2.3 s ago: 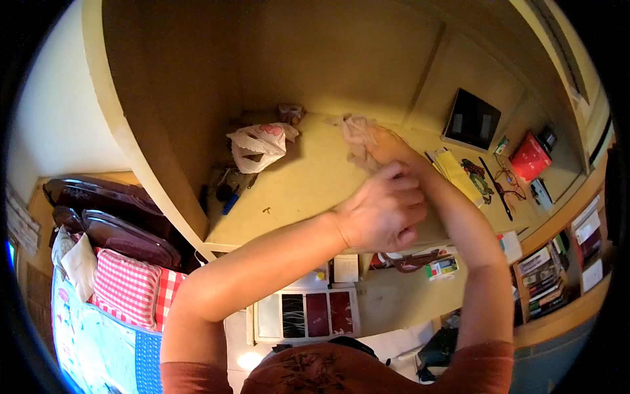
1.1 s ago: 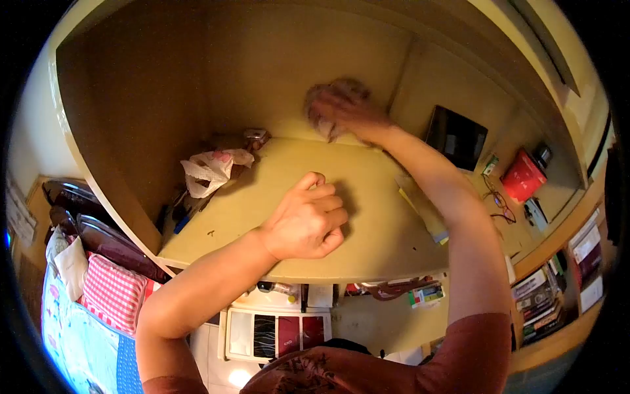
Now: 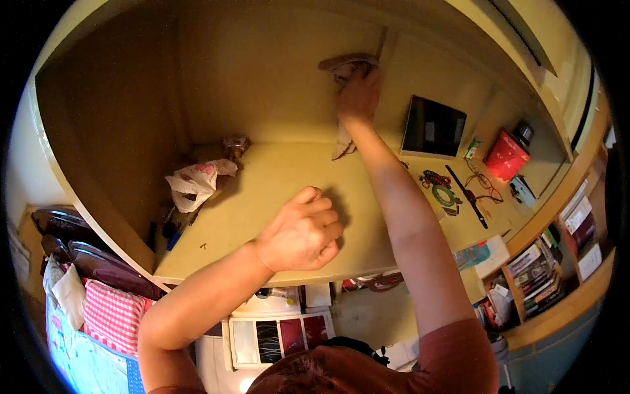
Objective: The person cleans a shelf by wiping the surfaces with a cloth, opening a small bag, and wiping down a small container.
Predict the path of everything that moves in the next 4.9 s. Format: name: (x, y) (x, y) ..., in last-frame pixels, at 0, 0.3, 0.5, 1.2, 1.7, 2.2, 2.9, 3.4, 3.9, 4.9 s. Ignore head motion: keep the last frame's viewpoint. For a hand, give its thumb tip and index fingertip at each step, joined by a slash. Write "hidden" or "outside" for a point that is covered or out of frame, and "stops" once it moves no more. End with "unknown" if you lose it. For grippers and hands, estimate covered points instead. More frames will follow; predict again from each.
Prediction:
beige cleaning cloth: (346, 81) (341, 49) (307, 40) (204, 48) (206, 75) (256, 112) (279, 127) (265, 180) (297, 185) (297, 185)
small white bag with pink print: (199, 183) (199, 183) (199, 183) (199, 183) (199, 183) (199, 183) (199, 183) (199, 183) (198, 180) (286, 209)
left hand: (330, 242)/(324, 238) (330, 239)/(325, 235) (331, 237)/(324, 231) (320, 237)/(332, 208) (314, 230)/(305, 227) (311, 229)/(302, 224) (316, 230)/(315, 222) (322, 234)/(317, 227) (309, 269)/(308, 258) (265, 201)/(267, 191)
right hand: (343, 79)/(363, 63) (339, 32)/(365, 20) (313, 36)/(328, 22) (199, 56)/(193, 46) (223, 83)/(198, 80) (276, 118)/(253, 112) (303, 127)/(278, 118) (296, 190)/(273, 173) (201, 163)/(199, 159) (303, 188)/(288, 168)

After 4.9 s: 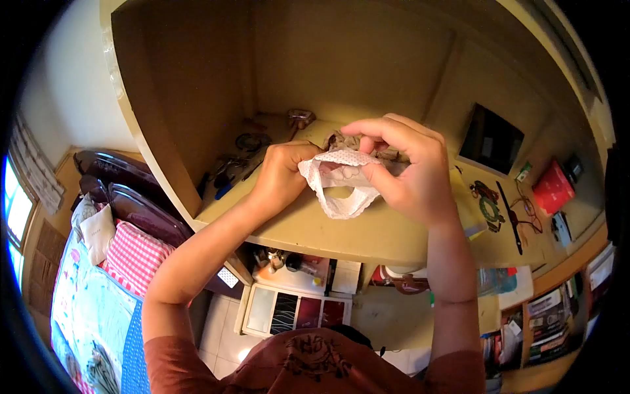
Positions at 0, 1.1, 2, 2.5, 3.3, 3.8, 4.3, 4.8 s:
small white bag with pink print: (342, 181) (348, 153) (341, 147) (331, 152) (332, 199) (327, 208) (368, 240) (320, 339)
left hand: (324, 170)/(327, 161) (327, 181)/(329, 164) (320, 163)/(314, 138) (314, 159)/(327, 125) (302, 199)/(311, 180) (292, 204)/(308, 183) (308, 266)/(287, 164) (321, 327)/(331, 306)
right hand: (366, 158)/(356, 136) (370, 143)/(370, 127) (358, 169)/(357, 140) (348, 180)/(326, 169) (381, 178)/(391, 164) (378, 188)/(384, 168) (398, 215)/(405, 205) (332, 339)/(339, 329)

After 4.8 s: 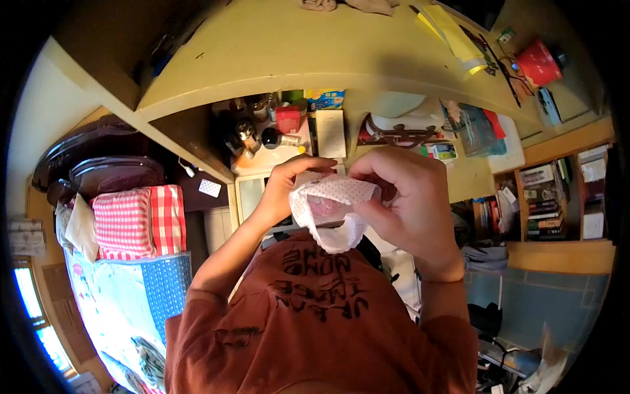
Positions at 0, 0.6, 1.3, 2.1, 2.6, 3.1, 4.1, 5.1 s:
small white bag with pink print: (332, 209) (309, 201) (321, 212) (318, 203) (309, 200) (287, 187) (271, 198) (385, 79)
left hand: (327, 194)/(331, 165) (307, 178)/(306, 154) (313, 184)/(311, 160) (304, 171)/(320, 165) (291, 183)/(304, 158) (228, 153)/(264, 130) (196, 163)/(223, 149) (269, 149)/(304, 138)
right hand: (355, 197)/(362, 179) (336, 182)/(330, 164) (354, 200)/(346, 183) (349, 184)/(335, 158) (328, 198)/(323, 186) (300, 194)/(300, 180) (292, 159)/(269, 151) (384, 87)/(367, 52)

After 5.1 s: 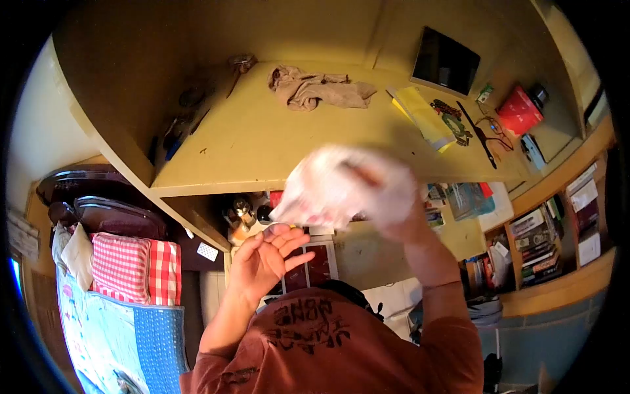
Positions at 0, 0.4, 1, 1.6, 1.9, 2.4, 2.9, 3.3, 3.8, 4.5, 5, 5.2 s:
small white bag with pink print: (340, 189) (408, 32) (396, 53) (395, 55) stops
wooden stick massager with two balls: (234, 81) (234, 81) (234, 81) (234, 81) (234, 81) (241, 66) (247, 55) (251, 47) (395, 86) (398, 130) (389, 128) (388, 120)
left hand: (256, 236)/(284, 228) (268, 239)/(287, 236) (271, 201)/(285, 191) (313, 197)/(326, 188) (312, 197)/(325, 189) (252, 98)/(252, 89) (225, 83)/(219, 78) (239, 62)/(232, 59) (376, 103)/(361, 93) (367, 147)/(354, 137) (323, 138)/(319, 129) (301, 124)/(294, 118)
right hand: (341, 194)/(327, 165) (413, 29)/(414, 24) (403, 51)/(402, 47) (408, 52)/(407, 46) (406, 39)/(405, 37) (413, 36)/(416, 20) (417, 72)/(423, 50) (424, 73)/(425, 58) (412, 73)/(400, 73) (392, 98)/(397, 109) (385, 108)/(391, 105) (375, 68)/(379, 64)

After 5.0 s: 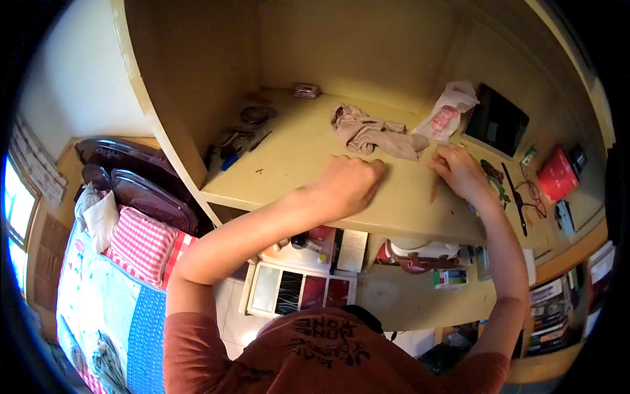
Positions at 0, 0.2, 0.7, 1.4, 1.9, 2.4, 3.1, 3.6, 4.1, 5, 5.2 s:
left hand: (374, 184)/(371, 174) (356, 167)/(351, 160) (353, 173)/(347, 165) (361, 185)/(357, 175) (355, 269)/(350, 259) (338, 313)/(323, 307) (331, 321)/(321, 318) (314, 312)/(308, 306) (332, 208)/(335, 193) (305, 150)/(303, 145) (295, 123)/(278, 99)
right hand: (435, 164)/(441, 161) (432, 124)/(436, 120) (307, 95)/(311, 84) (307, 137)/(291, 132) (324, 173)/(312, 170) (323, 214)/(323, 200) (321, 217)/(325, 215) (377, 316)/(379, 313) (374, 337)/(378, 335) (306, 101)/(316, 88) (302, 115)/(301, 97)

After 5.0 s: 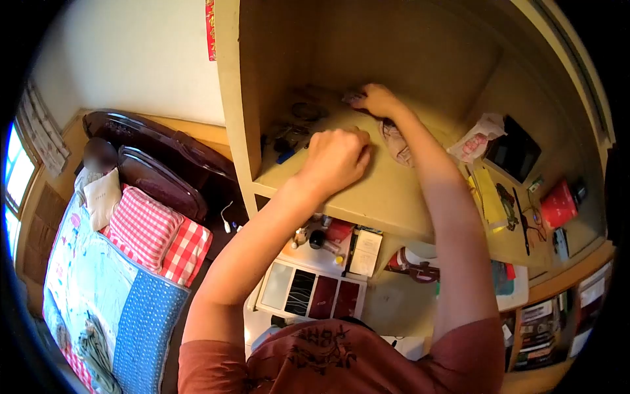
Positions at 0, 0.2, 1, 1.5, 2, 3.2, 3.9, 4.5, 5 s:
beige cleaning cloth: (396, 143) (396, 143) (396, 143) (396, 143) (396, 143) (417, 122) (400, 143) (411, 150) (407, 149)
small purple container: (352, 98) (366, 105) (381, 131) (385, 133) (376, 133) (378, 128) (383, 153) (392, 143) (380, 130)
left hand: (366, 155)/(362, 150) (362, 128)/(345, 102) (376, 147)/(378, 117) (369, 141)/(374, 118) (373, 146)/(374, 123) (382, 140)/(383, 119) (388, 149)/(395, 134) (390, 150)/(399, 131) (384, 134)/(397, 133)
right hand: (352, 106)/(361, 95) (369, 122)/(365, 104) (392, 143)/(392, 119) (400, 138)/(403, 127) (385, 142)/(390, 126) (417, 126)/(423, 110) (392, 134)/(389, 118) (410, 111)/(407, 105) (391, 156)/(391, 117)

